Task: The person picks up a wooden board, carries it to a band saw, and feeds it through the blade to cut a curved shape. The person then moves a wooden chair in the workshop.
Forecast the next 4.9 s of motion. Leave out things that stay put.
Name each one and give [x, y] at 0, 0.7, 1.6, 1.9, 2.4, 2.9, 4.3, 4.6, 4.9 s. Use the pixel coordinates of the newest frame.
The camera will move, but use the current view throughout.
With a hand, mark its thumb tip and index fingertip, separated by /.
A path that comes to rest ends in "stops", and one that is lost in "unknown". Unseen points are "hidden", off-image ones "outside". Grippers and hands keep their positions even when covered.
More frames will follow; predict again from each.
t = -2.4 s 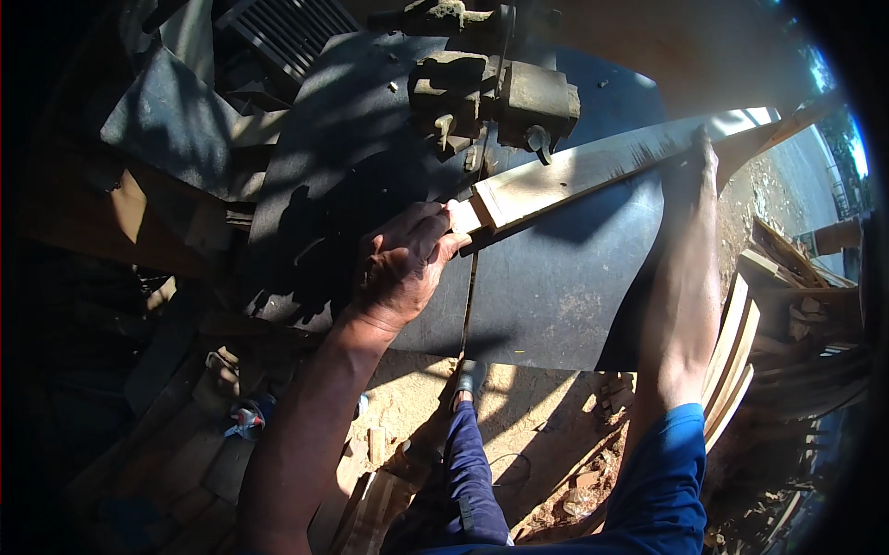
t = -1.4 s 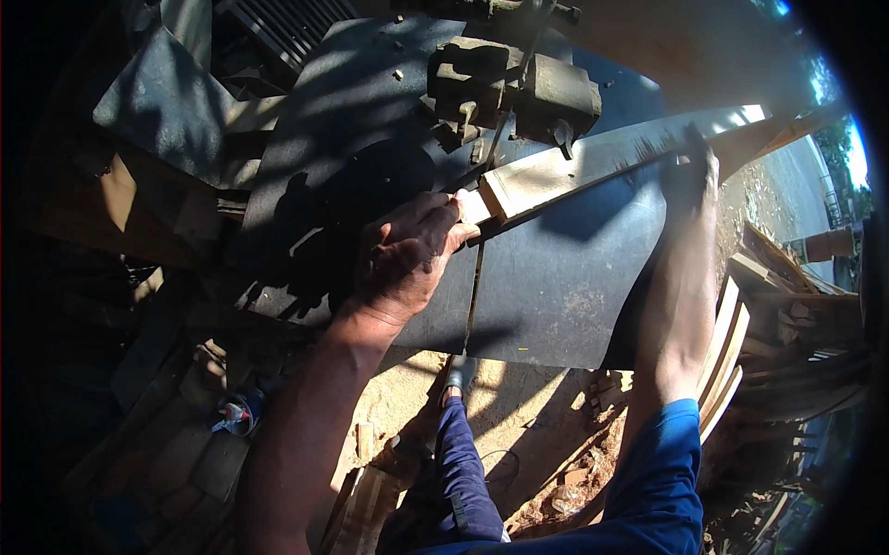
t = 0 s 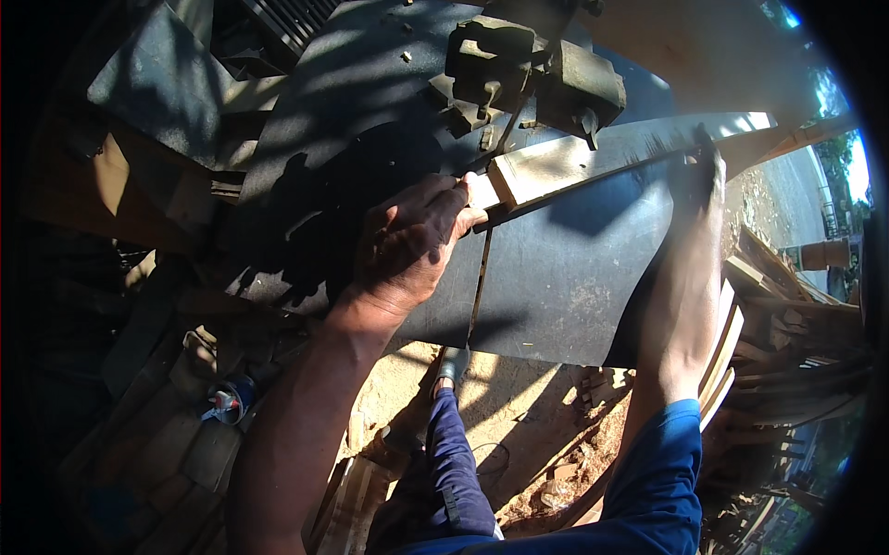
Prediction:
long pale wooden board: [639, 144] [643, 143] [633, 144] [644, 142] [641, 134] [646, 141] [652, 132] [650, 140] [658, 145]
right hand: [706, 130]/[695, 132] [700, 126]/[694, 129] [686, 131]/[695, 128] [693, 128]/[698, 125] [687, 130]/[696, 123] [696, 123]/[697, 124] [709, 121]/[697, 122] [711, 125]/[698, 127] [701, 131]/[702, 130]

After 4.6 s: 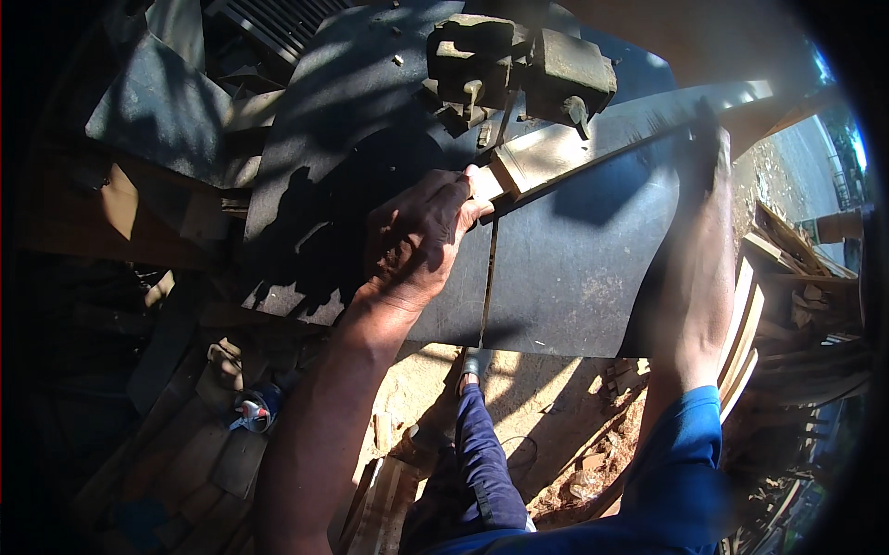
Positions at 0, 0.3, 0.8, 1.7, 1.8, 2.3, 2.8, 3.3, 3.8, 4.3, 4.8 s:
right hand: [705, 99]/[693, 102] [696, 106]/[696, 105] [682, 111]/[692, 100] [689, 102]/[687, 100] [687, 100]/[685, 100] [680, 109]/[690, 96] [679, 109]/[690, 97] [688, 114]/[696, 103] [689, 102]/[692, 103] [696, 98]/[690, 100] [697, 99]/[693, 100]

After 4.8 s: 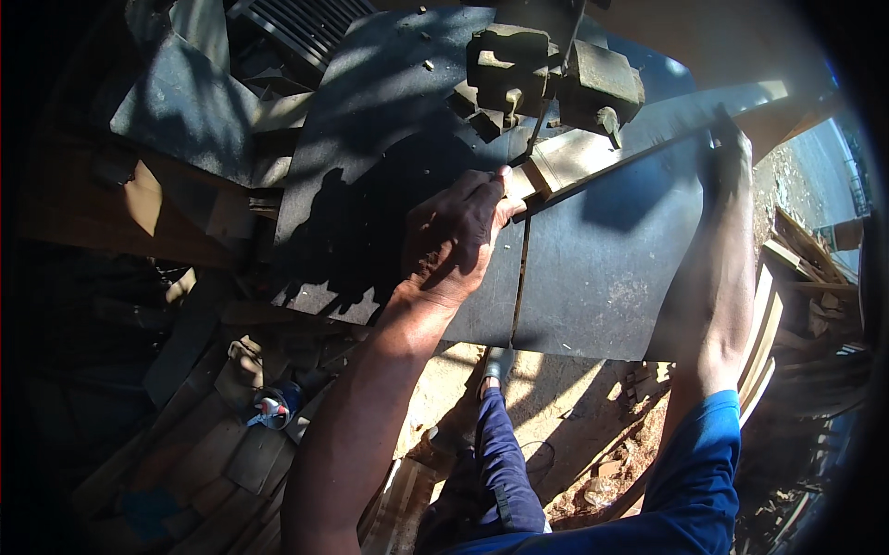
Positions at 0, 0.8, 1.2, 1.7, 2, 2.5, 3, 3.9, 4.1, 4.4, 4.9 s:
long pale wooden board: [670, 122] [669, 120] [668, 122] [667, 123] [668, 141] [738, 253] [761, 320] outside outside outside outside
left hand: [514, 207]/[507, 174] [513, 208]/[506, 175] [511, 207]/[505, 174] [509, 208]/[504, 174] [493, 245]/[484, 221] [430, 443]/[424, 425] [429, 453]/[421, 422] [510, 450]/[499, 398] [491, 430]/[488, 392] [440, 408]/[450, 384] [397, 377]/[417, 360]
right hand: [718, 106]/[714, 107] [713, 109]/[709, 110] [718, 107]/[709, 107] [716, 109]/[710, 109] [710, 125]/[708, 124] [747, 223]/[734, 222] [792, 318]/[759, 297] outside outside outside outside

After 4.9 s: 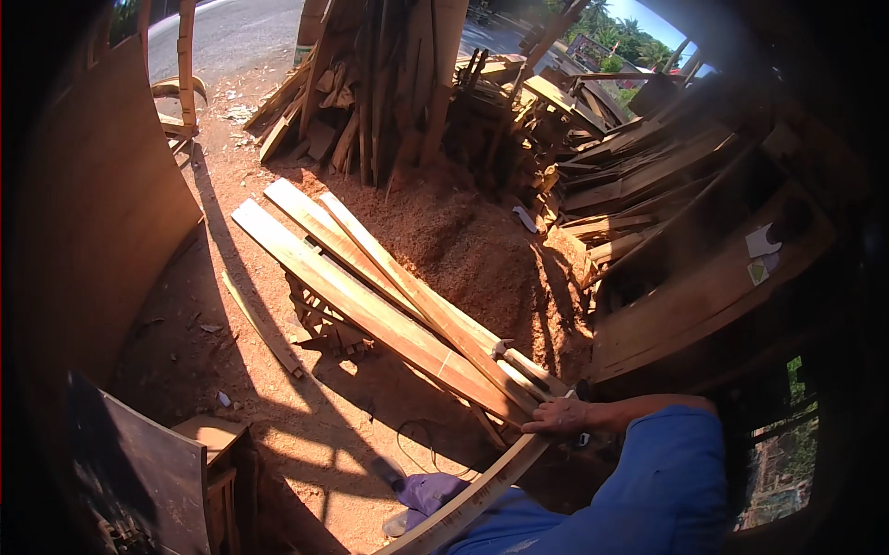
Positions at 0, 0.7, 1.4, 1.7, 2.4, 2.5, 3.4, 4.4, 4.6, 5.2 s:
long pale wooden board: [451, 519] outside outside outside hidden hidden hidden hidden hidden hidden
right hand: [545, 434]/[526, 430] outside/[375, 541] outside outside outside outside outside outside/[176, 548] [178, 554]/[171, 548] [174, 553]/[167, 544]

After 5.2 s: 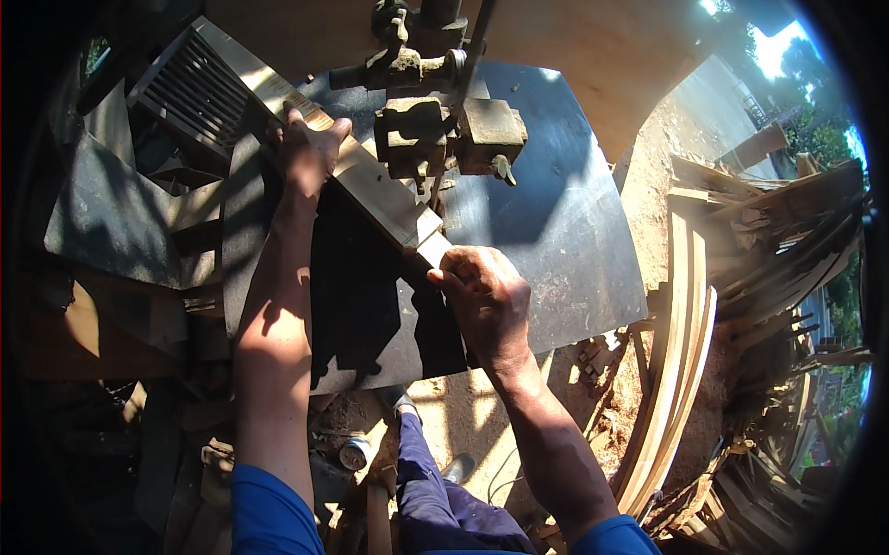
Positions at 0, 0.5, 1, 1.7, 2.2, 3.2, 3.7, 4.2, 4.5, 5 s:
long pale wooden board: [322, 132] [317, 126] [325, 121] [343, 120] [324, 246] [324, 451] [325, 427] [245, 214] stops
left hand: [339, 122]/[293, 111] [332, 121]/[291, 97] [349, 114]/[310, 109] [363, 113]/[308, 95] [369, 260]/[315, 219] outside/[388, 546] [416, 549]/outside [612, 424]/[598, 441] [649, 289]/[637, 305] [585, 63]/[571, 68]
right hand: [435, 276]/[452, 263] [428, 269]/[444, 241] [439, 262]/[453, 236] [443, 269]/[456, 242] [474, 435]/[493, 421] [557, 506]/[553, 494] [613, 361]/[615, 361] [613, 222]/[609, 224] [593, 141]/[585, 138] [541, 69]/[529, 71]

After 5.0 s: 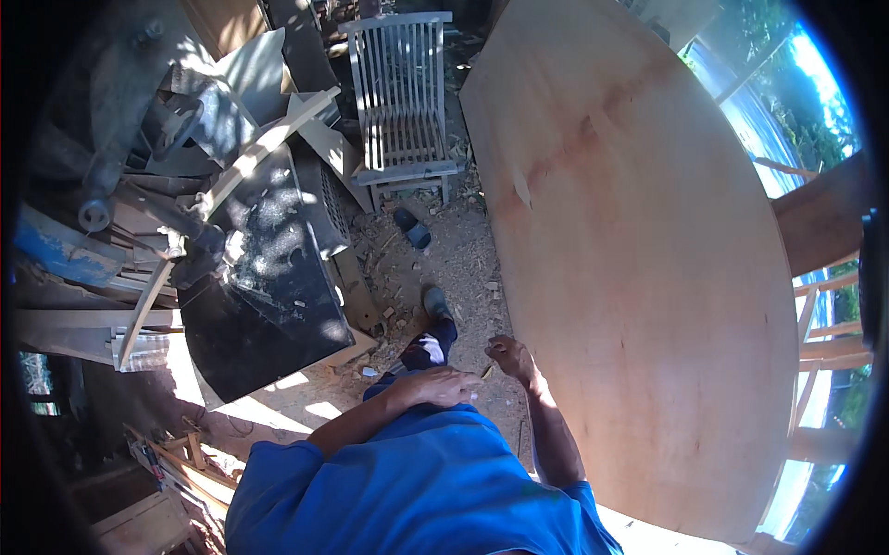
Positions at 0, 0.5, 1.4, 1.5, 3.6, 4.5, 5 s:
slatted grey wooden chair: [404, 125] [404, 125] [400, 132] [401, 132] [456, 76] outside [436, 18]
left hand: [468, 394]/[472, 382] [476, 278]/[474, 275] [459, 234]/[452, 234] [455, 246]/[447, 258] outside outside outside
right hand: [487, 352]/[493, 342] [498, 243]/[498, 237] [440, 13]/[447, 18] [442, 12]/[445, 20] [592, 0]/outside outside outside

